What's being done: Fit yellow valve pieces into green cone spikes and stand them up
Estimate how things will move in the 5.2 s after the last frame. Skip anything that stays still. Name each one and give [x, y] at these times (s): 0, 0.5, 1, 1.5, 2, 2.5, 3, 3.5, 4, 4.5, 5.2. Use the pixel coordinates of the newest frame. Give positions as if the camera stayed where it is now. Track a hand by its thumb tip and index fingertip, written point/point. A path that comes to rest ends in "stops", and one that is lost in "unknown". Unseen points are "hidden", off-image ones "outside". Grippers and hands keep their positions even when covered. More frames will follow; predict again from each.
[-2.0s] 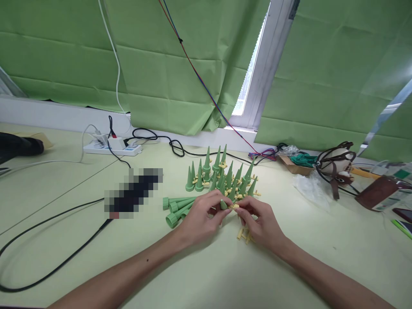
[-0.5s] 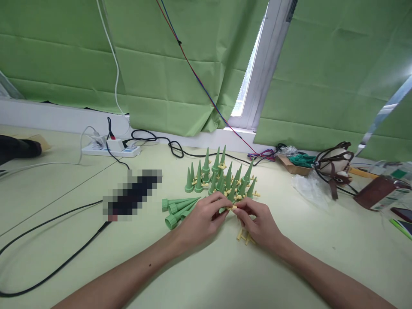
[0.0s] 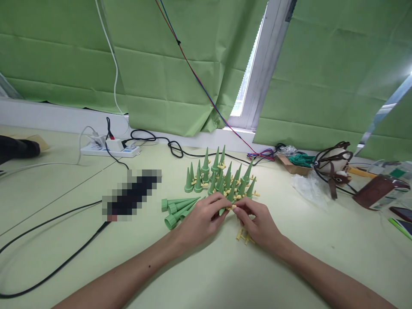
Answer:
right hand: [236, 207]/[236, 215] [236, 205]/[239, 219] [237, 207]/[232, 205] [237, 206]/[231, 205] [237, 206]/[231, 209] [238, 206]/[235, 216] [237, 205]/[238, 219] [237, 208]/[232, 204] [239, 206]/[231, 208] stops

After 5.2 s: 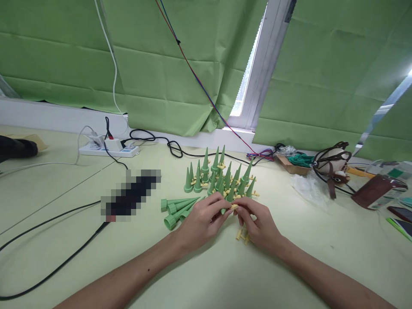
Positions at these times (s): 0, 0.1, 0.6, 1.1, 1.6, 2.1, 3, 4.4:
right hand: [239, 206]/[232, 209] [239, 205]/[232, 208] [238, 203]/[245, 221] [237, 206]/[232, 207] [237, 205]/[235, 213] [236, 205]/[233, 212] [237, 204]/[237, 216] [237, 207]/[232, 211]

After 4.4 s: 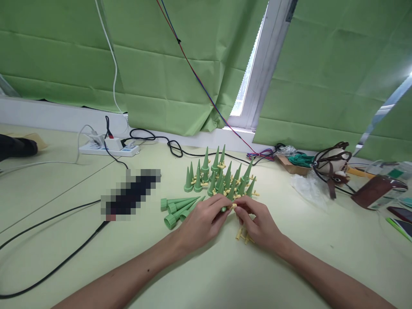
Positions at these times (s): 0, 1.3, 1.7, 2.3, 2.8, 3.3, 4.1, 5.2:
right hand: [237, 207]/[233, 210] [239, 208]/[235, 214] stops

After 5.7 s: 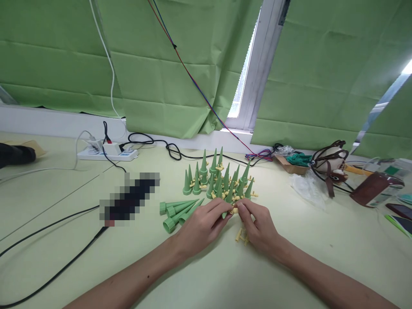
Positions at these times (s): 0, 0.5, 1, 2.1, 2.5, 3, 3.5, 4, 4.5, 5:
green cone spike: [224, 215] [203, 187] [196, 181] [201, 188] stops
yellow valve piece: [234, 209] [213, 184] [203, 180] [206, 189] stops
green cone spike: [185, 217] [185, 217] [185, 217] [185, 217] [185, 217] [185, 217] [195, 209] [202, 204] [204, 203] [209, 195]
left hand: [228, 215]/[235, 213] [212, 187]/[211, 185] [202, 179]/[202, 187] [208, 189]/[201, 197] [206, 190]/[203, 193] [202, 182]/[198, 189] [216, 208]/[208, 219] [197, 206]/[194, 212] [197, 207]/[194, 213] [212, 197]/[207, 204]
right hand: [241, 205]/[237, 216] [243, 203]/[239, 215] [243, 203]/[238, 216] [242, 204]/[239, 218] [241, 205]/[239, 219] [242, 203]/[242, 218] [246, 197]/[256, 208] [246, 222]/[253, 226] [250, 209]/[259, 216] [249, 206]/[245, 211]

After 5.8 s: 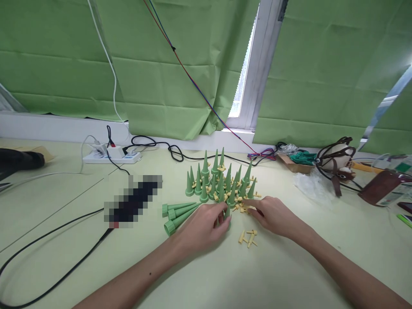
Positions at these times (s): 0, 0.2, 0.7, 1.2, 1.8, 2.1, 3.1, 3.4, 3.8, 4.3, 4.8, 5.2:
yellow valve piece: hidden hidden [246, 211] [247, 211] [244, 206] [240, 205] [237, 220] [239, 216] [243, 205] [242, 204] stops
left hand: [228, 217]/[220, 225] [229, 218]/[220, 226] [230, 218]/[220, 227] [228, 218]/[218, 226] [233, 212]/[226, 214] [226, 205]/[220, 212] [229, 217]/[230, 223] [229, 214]/[229, 223] [231, 212]/[227, 208] [229, 215]/[220, 223] [227, 215]/[224, 223] [227, 216]/[225, 224]
right hand: [252, 208]/[248, 212] [251, 210]/[248, 215] [252, 211]/[250, 215] [251, 212]/[248, 212] [247, 207]/[246, 205] [243, 205]/[242, 203] [237, 229]/[234, 220] [243, 217]/[238, 220] [248, 207]/[244, 209] [246, 206]/[243, 209] stops

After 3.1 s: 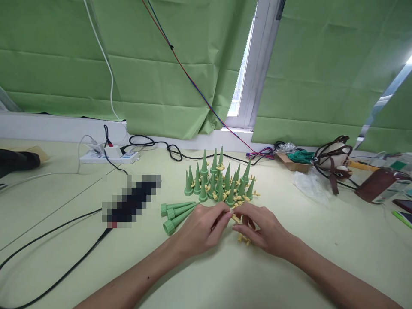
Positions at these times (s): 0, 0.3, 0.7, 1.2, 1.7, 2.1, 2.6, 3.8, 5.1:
yellow valve piece: [236, 218] [237, 215] [241, 203] [240, 203] [238, 204] [237, 204] [237, 204] [233, 209] [234, 207]
left hand: [227, 216]/[229, 222] [228, 213]/[227, 221] [230, 210]/[225, 207] [227, 213]/[218, 222] [226, 213]/[223, 222] [225, 215]/[224, 222] [226, 218]/[225, 219] [230, 211]/[227, 215] [228, 214]/[234, 216]
right hand: [235, 227]/[232, 218] [241, 215]/[236, 218] [246, 205]/[242, 207] [245, 204]/[241, 207] [243, 204]/[240, 208] [242, 205]/[239, 209] [242, 205]/[240, 210] [237, 211]/[237, 218] [236, 209]/[237, 218]

